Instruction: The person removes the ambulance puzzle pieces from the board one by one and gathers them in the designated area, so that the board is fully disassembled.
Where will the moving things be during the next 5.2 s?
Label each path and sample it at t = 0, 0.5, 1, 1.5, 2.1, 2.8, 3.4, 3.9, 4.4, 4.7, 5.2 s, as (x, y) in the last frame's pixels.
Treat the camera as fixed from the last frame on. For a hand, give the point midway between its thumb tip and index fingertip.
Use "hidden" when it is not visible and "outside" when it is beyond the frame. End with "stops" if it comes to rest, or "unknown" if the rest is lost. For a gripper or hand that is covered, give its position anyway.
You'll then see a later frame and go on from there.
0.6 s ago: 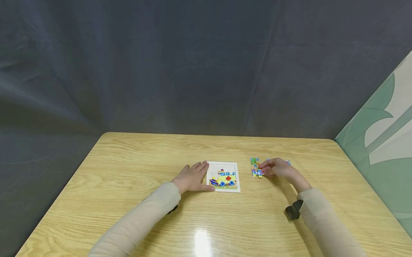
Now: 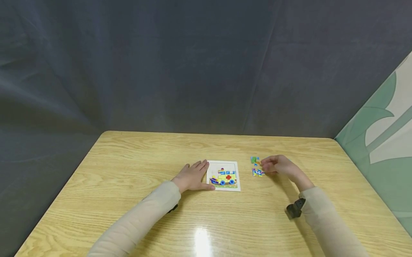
yellow puzzle piece with red siren: (222, 173) (222, 173) (222, 173) (222, 173) (224, 173) (224, 171) (242, 167) (263, 163) (273, 170) (273, 172) (274, 173)
right hand: (267, 166) (246, 165) (231, 172) (228, 174) (229, 174) (231, 167) (249, 162) (271, 159) (280, 165) (280, 168) (280, 170)

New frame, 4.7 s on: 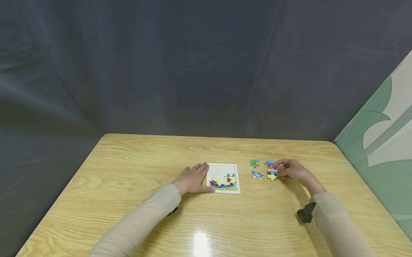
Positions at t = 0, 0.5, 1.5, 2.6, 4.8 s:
right hand: (279, 171) (279, 172) (281, 173) (240, 178) (237, 173)

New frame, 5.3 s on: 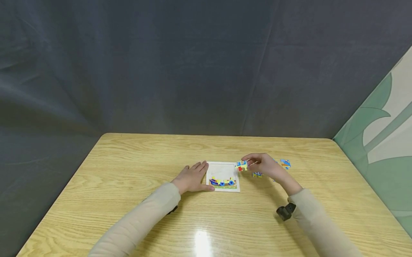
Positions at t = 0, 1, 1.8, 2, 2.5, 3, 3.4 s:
puzzle piece with red cross and windows: (242, 166) (275, 164) (288, 172) (288, 173) stops
right hand: (249, 164) (284, 162) (297, 171) (297, 172) (298, 174) (299, 174) (292, 169)

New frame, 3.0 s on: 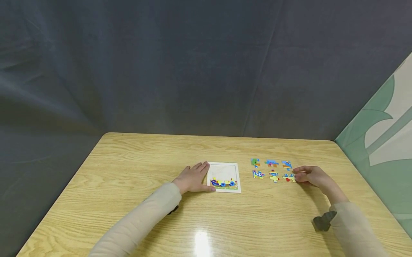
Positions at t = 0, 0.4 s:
right hand: (300, 175) (293, 170)

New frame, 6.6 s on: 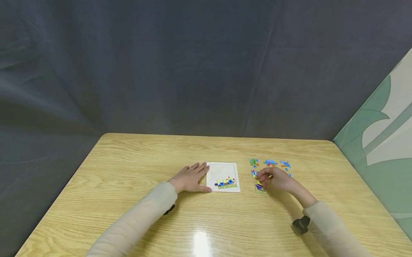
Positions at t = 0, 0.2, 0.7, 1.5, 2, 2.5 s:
right hand: (265, 182) (258, 179) (237, 177) (227, 184) stops

